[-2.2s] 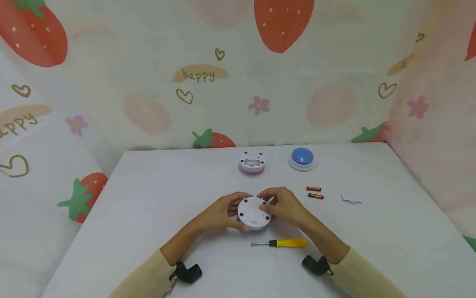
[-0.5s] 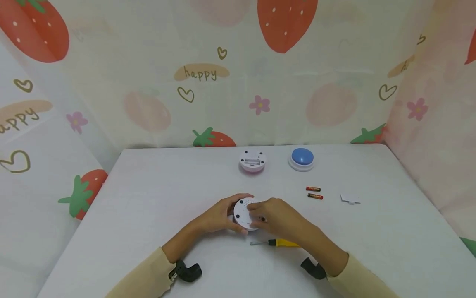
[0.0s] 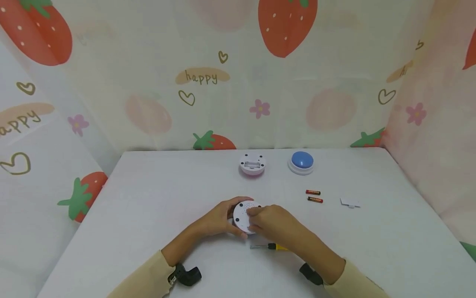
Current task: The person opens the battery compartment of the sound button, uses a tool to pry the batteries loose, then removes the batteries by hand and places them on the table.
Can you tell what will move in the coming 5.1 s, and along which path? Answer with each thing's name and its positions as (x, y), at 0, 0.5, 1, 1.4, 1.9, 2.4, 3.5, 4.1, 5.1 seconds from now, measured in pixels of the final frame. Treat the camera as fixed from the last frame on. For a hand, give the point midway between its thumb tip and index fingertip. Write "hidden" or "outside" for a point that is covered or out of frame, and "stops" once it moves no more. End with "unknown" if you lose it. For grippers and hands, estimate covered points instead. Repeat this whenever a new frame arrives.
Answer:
white battery cover: (245, 222) (245, 221) (244, 221) (244, 220) (244, 218) (245, 219) (253, 215) (297, 209) (348, 214)
right hand: (245, 221) (253, 221) (252, 221) (251, 220) (247, 212) (249, 213) (255, 214) (295, 211) (346, 215)

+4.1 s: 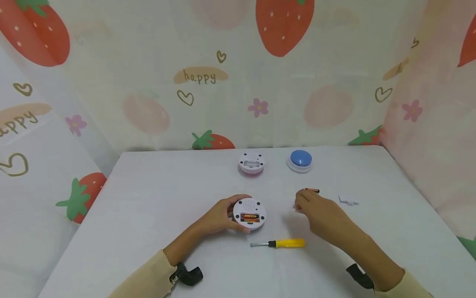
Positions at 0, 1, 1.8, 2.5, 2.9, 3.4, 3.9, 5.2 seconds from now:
white battery cover: (296, 207) (347, 211) (346, 209) (350, 211) stops
yellow-handled screwdriver: (278, 243) (278, 243) (278, 243) (278, 243) (278, 243) (269, 240) (269, 211) (270, 203)
right hand: (294, 209) (345, 213) (343, 210) (296, 226) (275, 241) (272, 239) (275, 213) (271, 205)

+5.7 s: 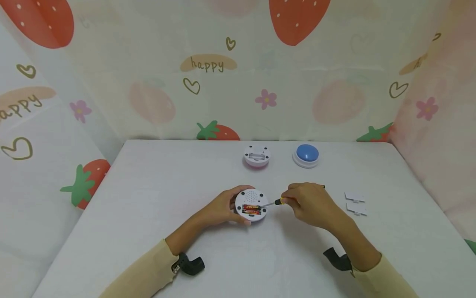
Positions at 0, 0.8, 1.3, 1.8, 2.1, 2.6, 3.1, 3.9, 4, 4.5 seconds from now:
yellow-handled screwdriver: (283, 201) (285, 198) (282, 204) (279, 205) (276, 209) (272, 209) (273, 208) (281, 208) stops
right hand: (277, 198) (279, 196) (275, 202) (273, 204) (272, 208) (269, 207) (268, 205) (275, 204) stops

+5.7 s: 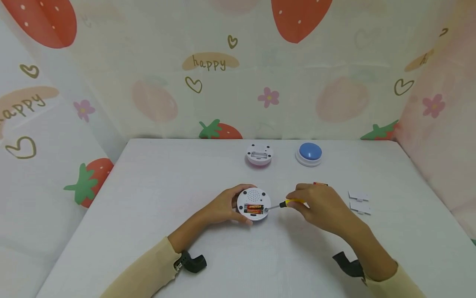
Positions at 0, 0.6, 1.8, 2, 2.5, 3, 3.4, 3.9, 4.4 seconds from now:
yellow-handled screwdriver: (287, 203) (268, 233) (269, 248) stops
right hand: (281, 202) (265, 228) (266, 243) (264, 228) (261, 203) stops

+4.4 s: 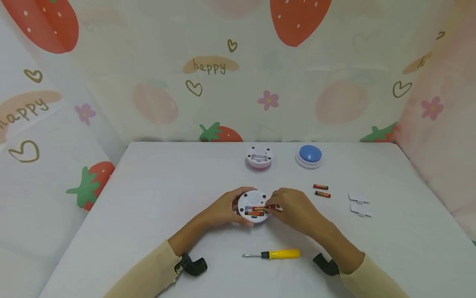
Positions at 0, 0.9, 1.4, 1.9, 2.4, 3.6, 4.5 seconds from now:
orange and black battery: (261, 209) (301, 200) (317, 199) (320, 198) (322, 200) (323, 203) hidden
right hand: (262, 206) (301, 199) (315, 197) (319, 196) (320, 198) (321, 201) (302, 203)

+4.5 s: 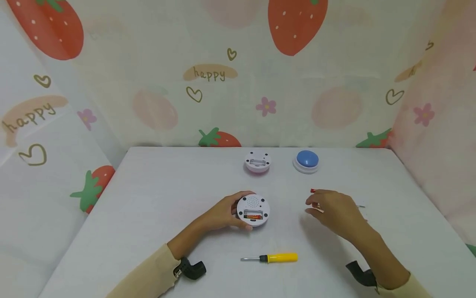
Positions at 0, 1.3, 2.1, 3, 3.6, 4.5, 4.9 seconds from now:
orange and black battery: (254, 217) (253, 217) (263, 213) (298, 217) (314, 217) (321, 214) (322, 216)
right hand: (300, 206) (253, 213) (262, 211) (296, 216) (311, 215) (317, 214) (317, 214)

